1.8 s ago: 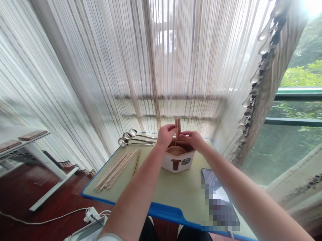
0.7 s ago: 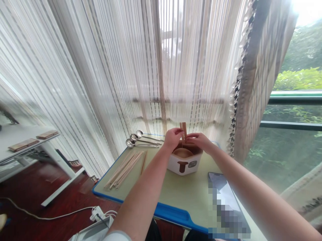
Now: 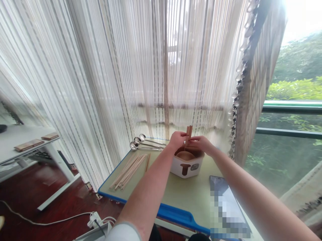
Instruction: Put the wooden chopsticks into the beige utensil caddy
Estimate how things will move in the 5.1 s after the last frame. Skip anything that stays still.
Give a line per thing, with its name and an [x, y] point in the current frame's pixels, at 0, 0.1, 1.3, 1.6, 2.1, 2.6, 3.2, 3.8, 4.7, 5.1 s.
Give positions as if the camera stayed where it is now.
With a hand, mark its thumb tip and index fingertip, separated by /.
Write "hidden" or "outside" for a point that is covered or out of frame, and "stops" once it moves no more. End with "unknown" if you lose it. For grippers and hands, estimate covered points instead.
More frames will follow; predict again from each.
brown wooden chopstick: [148, 165] [148, 165] [148, 165] [148, 165] [151, 177] [155, 174] [153, 174] [154, 161] [186, 128] [199, 123]
left hand: [189, 137]/[190, 134] [190, 138]/[190, 136] [152, 148]/[151, 145] [133, 165]/[137, 163] [142, 171]/[144, 168] [144, 176]/[146, 172] [144, 175]/[146, 172] [143, 172]/[144, 166] [187, 151]/[188, 150] [198, 140]/[199, 140]
right hand: [188, 141]/[187, 140] [188, 143]/[186, 142] [185, 145]/[196, 134] [151, 173]/[145, 169] [154, 175]/[150, 174] [157, 175]/[153, 174] [155, 173]/[151, 172] [151, 166]/[151, 163] [185, 135]/[185, 134] [199, 128]/[198, 129]

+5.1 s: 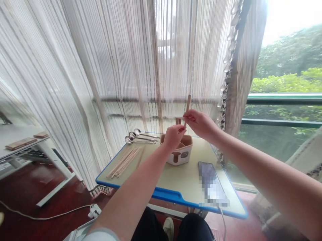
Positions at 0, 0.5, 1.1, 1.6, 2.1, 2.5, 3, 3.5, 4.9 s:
brown wooden chopstick: [187, 114] [187, 116] [187, 113] [187, 117] [184, 124] [181, 128] [180, 128] [179, 128] hidden
left hand: [186, 130]/[187, 130] [186, 130]/[186, 131] [184, 129]/[185, 128] [179, 129]/[178, 127] [180, 124]/[178, 121] [181, 124]/[181, 123] [180, 125]/[179, 124] [164, 126]/[163, 124] [139, 159]/[139, 153]
right hand: [185, 118]/[184, 119] [187, 120]/[185, 120] [186, 116]/[184, 115] [186, 119]/[185, 119] [183, 128]/[181, 129] [182, 131]/[180, 131] [181, 131]/[180, 132] [181, 128]/[181, 124] [144, 158]/[142, 155]

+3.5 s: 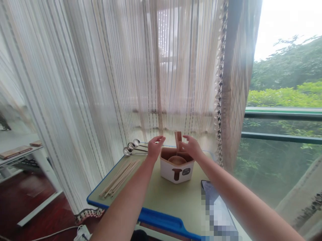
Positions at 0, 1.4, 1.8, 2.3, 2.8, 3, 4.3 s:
brown wooden chopstick: hidden [142, 173] [145, 168] [149, 162] [151, 163] [153, 156] [189, 131]
left hand: [164, 139]/[163, 137] [136, 175]/[137, 167] [140, 176]/[138, 168] [139, 175]/[142, 171] [140, 176]/[142, 171] [143, 176]/[144, 171] [186, 144]/[185, 145]
right hand: [182, 141]/[182, 137] [142, 174]/[140, 171] [144, 171]/[143, 166] [145, 168]/[144, 165] [147, 169]/[146, 166] [150, 163]/[150, 160] [190, 134]/[189, 133]

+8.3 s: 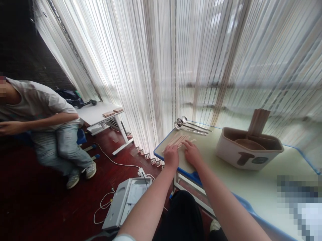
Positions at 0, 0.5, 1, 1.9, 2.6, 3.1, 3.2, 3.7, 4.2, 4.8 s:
pale wooden chopstick: [180, 144] [182, 145] [183, 145] [185, 145] [255, 125] [252, 131] [247, 133] [243, 136] [241, 136] [239, 135]
left hand: [177, 149]/[179, 146] [176, 149]/[176, 145] [176, 148]/[176, 146] [176, 148]/[175, 147] [264, 104]/[258, 102] [264, 117]/[259, 117] [258, 120]/[253, 120] [250, 128]/[247, 127] [246, 132]/[244, 130] [190, 128]/[189, 127]
right hand: [187, 149]/[182, 142] [191, 145]/[189, 144] [191, 145]/[189, 143] [194, 143]/[191, 140] [255, 128]/[247, 125] [251, 138]/[247, 138] [250, 139]/[246, 139] [248, 139]/[244, 138] [247, 138]/[242, 139] [208, 137]/[204, 131]

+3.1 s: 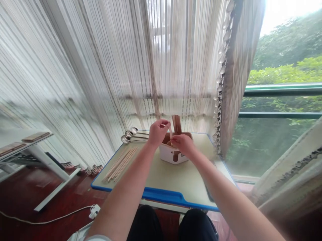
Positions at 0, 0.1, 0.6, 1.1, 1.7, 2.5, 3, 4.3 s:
pale wooden chopstick: [171, 135] [169, 137] [169, 139] [167, 140] stops
pale wooden chopstick: hidden hidden hidden hidden hidden hidden [127, 161] [121, 158]
left hand: [171, 124]/[170, 124] [169, 126]/[169, 126] [169, 132]/[169, 131] [167, 136]/[167, 135] [127, 144]/[128, 143] [118, 145]/[120, 149] [126, 153]/[126, 149] [123, 150]/[125, 150]
right hand: [172, 140]/[170, 141] [172, 141]/[170, 141] [172, 141]/[170, 140] [171, 141]/[169, 142] [140, 151]/[136, 145] [137, 144]/[136, 142] [136, 144]/[135, 143] [129, 145]/[128, 141]

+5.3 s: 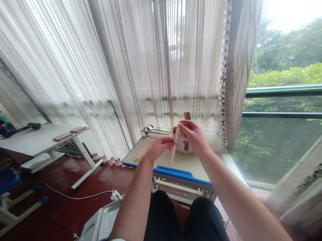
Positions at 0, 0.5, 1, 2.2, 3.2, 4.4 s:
pale wooden chopstick: [174, 146] [185, 148] [186, 150] [184, 123] [179, 130] [181, 132]
left hand: [176, 144]/[178, 141] [189, 150]/[191, 147] [187, 156]/[188, 153] [186, 113]/[184, 116] [181, 119]/[178, 121] [142, 141]/[142, 141]
right hand: [181, 124]/[179, 122] [197, 127]/[193, 122] [195, 127]/[192, 120] [185, 131]/[186, 133] [183, 134]/[182, 135] [153, 147]/[149, 144]

